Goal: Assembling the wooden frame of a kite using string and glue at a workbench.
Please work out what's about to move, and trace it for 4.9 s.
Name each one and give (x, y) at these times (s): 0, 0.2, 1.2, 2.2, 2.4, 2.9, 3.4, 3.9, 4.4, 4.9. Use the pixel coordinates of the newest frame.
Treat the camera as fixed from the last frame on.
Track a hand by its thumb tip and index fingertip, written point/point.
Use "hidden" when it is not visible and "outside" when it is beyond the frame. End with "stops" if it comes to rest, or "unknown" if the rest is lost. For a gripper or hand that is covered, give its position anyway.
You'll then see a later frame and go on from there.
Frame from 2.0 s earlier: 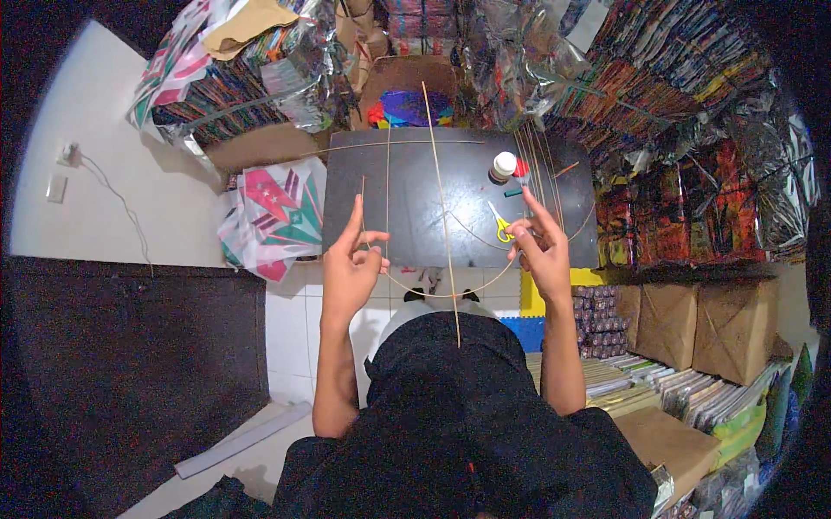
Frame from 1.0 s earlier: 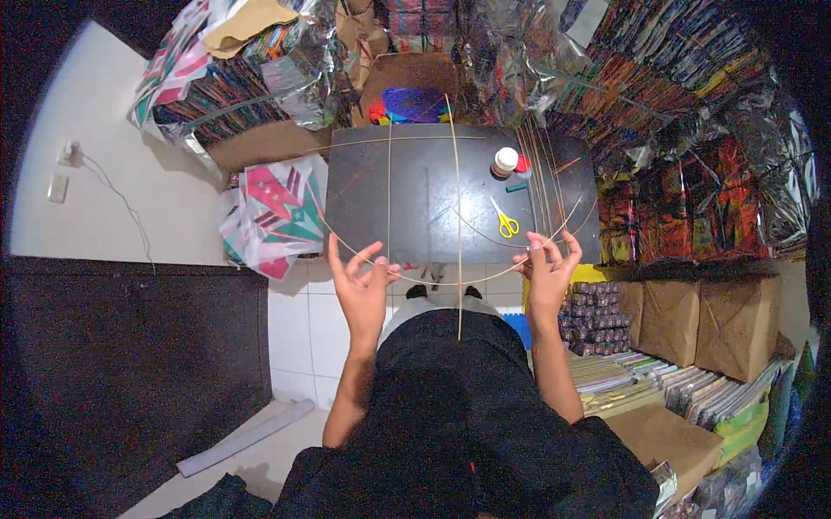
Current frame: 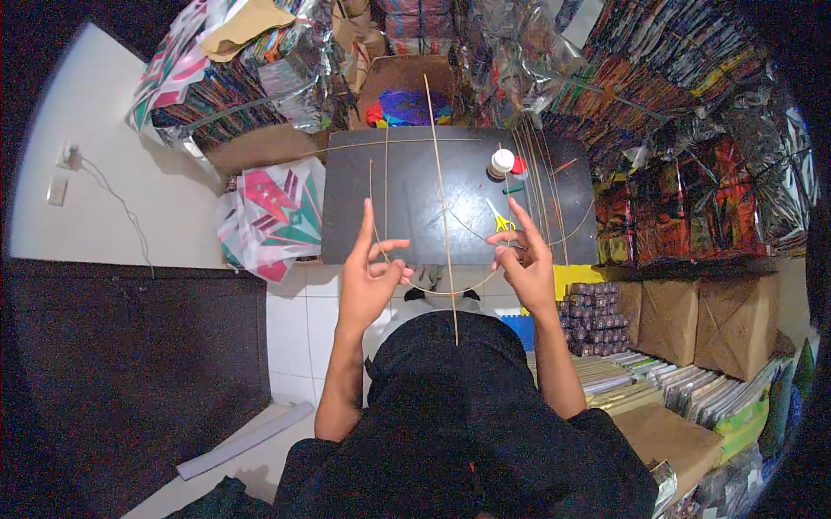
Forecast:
crossed bamboo kite frame: (452, 293) (452, 293) (449, 276) (454, 290) (452, 293) (453, 286) (467, 271) (460, 283) (450, 297) (448, 296)
left hand: (399, 263)/(364, 203) (401, 264)/(366, 203) (387, 260)/(334, 242) (356, 241)/(344, 204) (358, 239)/(353, 200) (353, 240)/(328, 211) (361, 251)/(337, 236) (388, 235)/(380, 215) (403, 223)/(406, 207) (383, 205)/(385, 193)
right hand: (501, 250)/(513, 202) (500, 248)/(510, 201) (512, 245)/(547, 227) (522, 228)/(530, 194) (517, 227)/(520, 191) (523, 224)/(538, 191) (476, 261)/(473, 247) (461, 275)/(454, 267) (447, 288)/(439, 281) (447, 290)/(437, 284)

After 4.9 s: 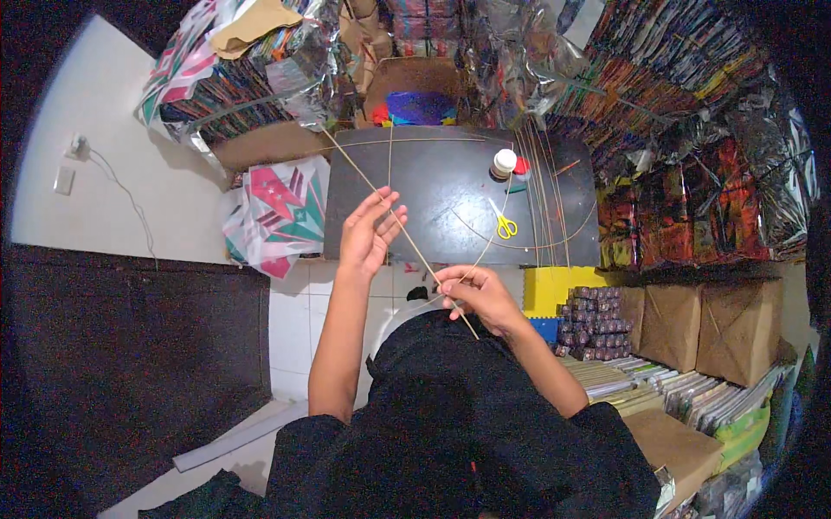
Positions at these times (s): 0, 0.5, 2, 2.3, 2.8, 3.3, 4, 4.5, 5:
crossed bamboo kite frame: (447, 292) (450, 290) (456, 284) (457, 288) (456, 297) (460, 293) (458, 284) stops
left hand: (383, 201)/(386, 190) (381, 186)/(384, 175) (382, 160)/(389, 153) (391, 174)/(400, 165) (380, 165)/(386, 156) (383, 169)/(400, 179) (412, 195)/(418, 185) (427, 184)/(430, 173) (411, 168)/(413, 159)
right hand: (445, 285)/(435, 280) (450, 284)/(441, 278) (457, 278)/(448, 270) (457, 281)/(448, 275) (456, 292)/(447, 284) (460, 289)/(452, 280) (461, 288)/(453, 277) (463, 280)/(454, 280) (467, 284)/(456, 286)

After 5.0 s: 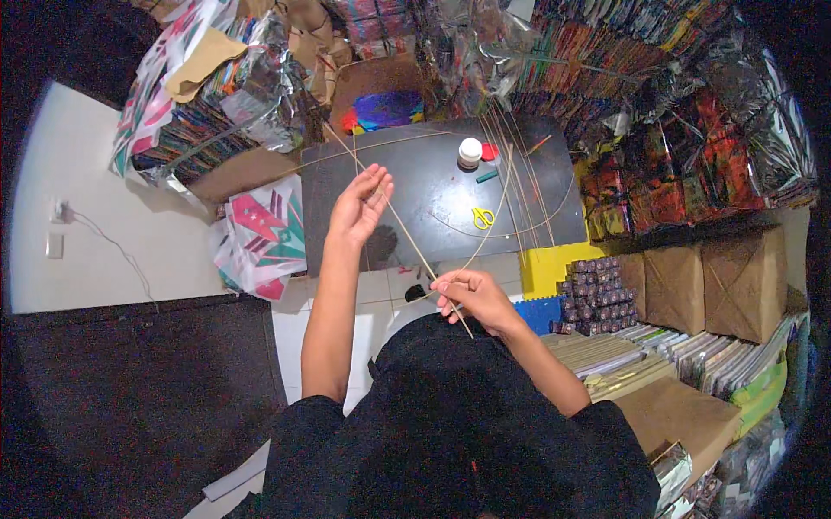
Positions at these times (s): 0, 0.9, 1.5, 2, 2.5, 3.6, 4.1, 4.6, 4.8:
crossed bamboo kite frame: (441, 287) (439, 293) (440, 283) (432, 286) (434, 281) (424, 277) (418, 285) (412, 292) (412, 293)
left hand: (373, 177)/(375, 167) (342, 161)/(347, 149) (388, 197)/(401, 197) (385, 199)/(397, 200) (365, 194)/(375, 194) (350, 260)/(339, 250) (354, 275)/(316, 262) (350, 277)/(314, 253) (349, 277)/(315, 250)
right hand: (442, 284)/(433, 288) (439, 292)/(432, 295) (440, 283)/(432, 282) (435, 288)/(426, 284) (435, 286)/(427, 280) (480, 246)/(488, 226) (471, 251)/(493, 229) (459, 248)/(474, 218) (457, 248)/(469, 217)

